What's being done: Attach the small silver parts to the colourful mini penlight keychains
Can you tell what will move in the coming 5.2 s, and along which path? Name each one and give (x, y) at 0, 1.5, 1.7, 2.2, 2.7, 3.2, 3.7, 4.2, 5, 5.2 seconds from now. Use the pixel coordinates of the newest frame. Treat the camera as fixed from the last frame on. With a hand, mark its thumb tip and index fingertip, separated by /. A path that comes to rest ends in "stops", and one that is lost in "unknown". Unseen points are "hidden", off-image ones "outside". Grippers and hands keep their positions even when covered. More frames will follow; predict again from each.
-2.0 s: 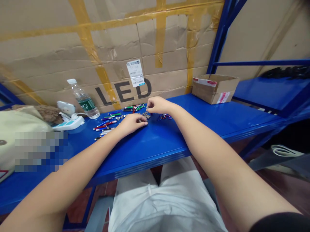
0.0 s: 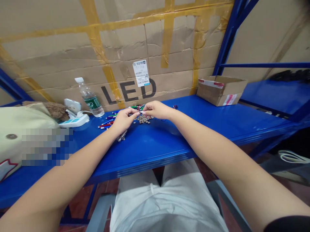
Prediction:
blue mini penlight body: (141, 112) (143, 111) (145, 114) (142, 114) (169, 87) (165, 88) (157, 100) (144, 112) (137, 110) (136, 113)
blue penlight end cap with keychain clip: hidden hidden hidden hidden hidden (175, 116) (139, 121) (137, 126) (133, 112) (132, 112)
left hand: (141, 113)/(140, 114) (142, 113)/(141, 114) (142, 113)/(140, 114) (142, 114)/(139, 116) (167, 114)/(168, 115) (174, 120)/(171, 121) (140, 122)/(137, 124) (132, 127)/(134, 127) (133, 115)/(133, 111) (132, 115)/(132, 111)
right hand: (143, 114)/(144, 115) (143, 112)/(150, 115) (141, 113)/(149, 115) (142, 114)/(148, 117) (166, 84)/(168, 89) (164, 87)/(166, 92) (154, 100)/(158, 104) (144, 114)/(146, 116) (137, 110)/(139, 110) (134, 116)/(139, 115)

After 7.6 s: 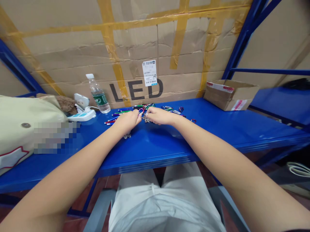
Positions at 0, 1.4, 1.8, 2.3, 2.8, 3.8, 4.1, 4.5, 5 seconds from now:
blue mini penlight body: (142, 113) (143, 106) hidden hidden hidden hidden hidden hidden hidden
green mini penlight body: hidden hidden hidden hidden (143, 104) (156, 110) (156, 107) stops
left hand: (141, 115)/(136, 116) (145, 100)/(142, 102) (141, 98)/(138, 98) (124, 111)/(127, 111) (140, 108)/(141, 106) (153, 114)/(154, 114) (154, 108)/(155, 108) (154, 107)/(154, 107) (152, 106)/(152, 107)
right hand: (147, 116)/(150, 117) (163, 106)/(164, 103) (162, 108)/(163, 106) (160, 111)/(161, 110) (154, 107)/(153, 105) (157, 114)/(159, 111) (154, 116)/(158, 114) (154, 110)/(159, 113) (155, 112)/(154, 113)

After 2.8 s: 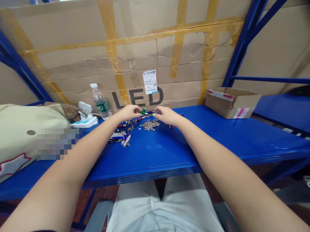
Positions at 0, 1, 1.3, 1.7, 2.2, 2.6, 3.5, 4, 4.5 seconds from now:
green mini penlight body: (143, 111) (155, 119) (155, 115) stops
left hand: (140, 116)/(141, 114) (152, 122)/(153, 122) (153, 117)/(154, 117) (153, 116)/(153, 116) (151, 115)/(151, 115) (151, 116)/(153, 115) (152, 118)/(153, 118) (148, 119)/(153, 117) (148, 119)/(153, 118)
right hand: (153, 115)/(153, 113) (156, 122)/(158, 120) (153, 124)/(157, 122) (153, 118)/(158, 121) (154, 120)/(153, 121) (153, 119)/(152, 119) (157, 121)/(155, 120) (155, 120)/(153, 120) (157, 119)/(153, 118)

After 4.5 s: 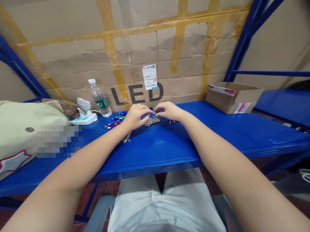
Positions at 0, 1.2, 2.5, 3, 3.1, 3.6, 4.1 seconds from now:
left hand: (148, 115)/(153, 113) (141, 126)/(142, 125) (139, 126)/(139, 126) (140, 126)/(139, 127) (143, 124)/(142, 125) (152, 120)/(151, 120) (150, 118)/(149, 116)
right hand: (158, 115)/(153, 114) (159, 117)/(154, 116) (156, 121)/(153, 120) stops

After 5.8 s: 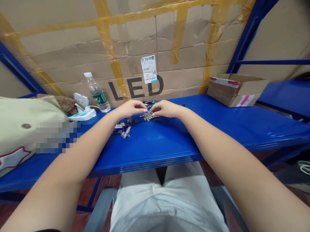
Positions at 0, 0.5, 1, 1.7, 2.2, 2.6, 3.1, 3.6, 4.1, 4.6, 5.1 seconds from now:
green mini penlight body: (150, 110) (151, 108) (152, 107) (152, 107) (151, 107) (153, 106) (164, 98) (176, 97) (170, 99) (157, 108) (155, 106)
green penlight end cap with keychain clip: hidden hidden hidden hidden hidden hidden hidden hidden (162, 106) (153, 110) (152, 107)
left hand: (146, 112)/(146, 112) (135, 119)/(136, 118) (150, 111)/(151, 108) (149, 110)/(150, 108) (150, 110)/(149, 107) (150, 109)/(151, 108) (158, 109)/(159, 108) (169, 108)/(169, 109) (162, 110)/(162, 111) (153, 113)/(154, 111) (153, 109)/(154, 109)
right hand: (154, 115)/(150, 114) (156, 115)/(152, 115) (156, 113)/(152, 114) (153, 111)/(154, 115) (152, 109)/(158, 114) (153, 108)/(159, 114) (164, 98)/(169, 104) (174, 98)/(178, 104) (169, 100)/(173, 106) (155, 108)/(163, 110) (155, 106)/(161, 110)

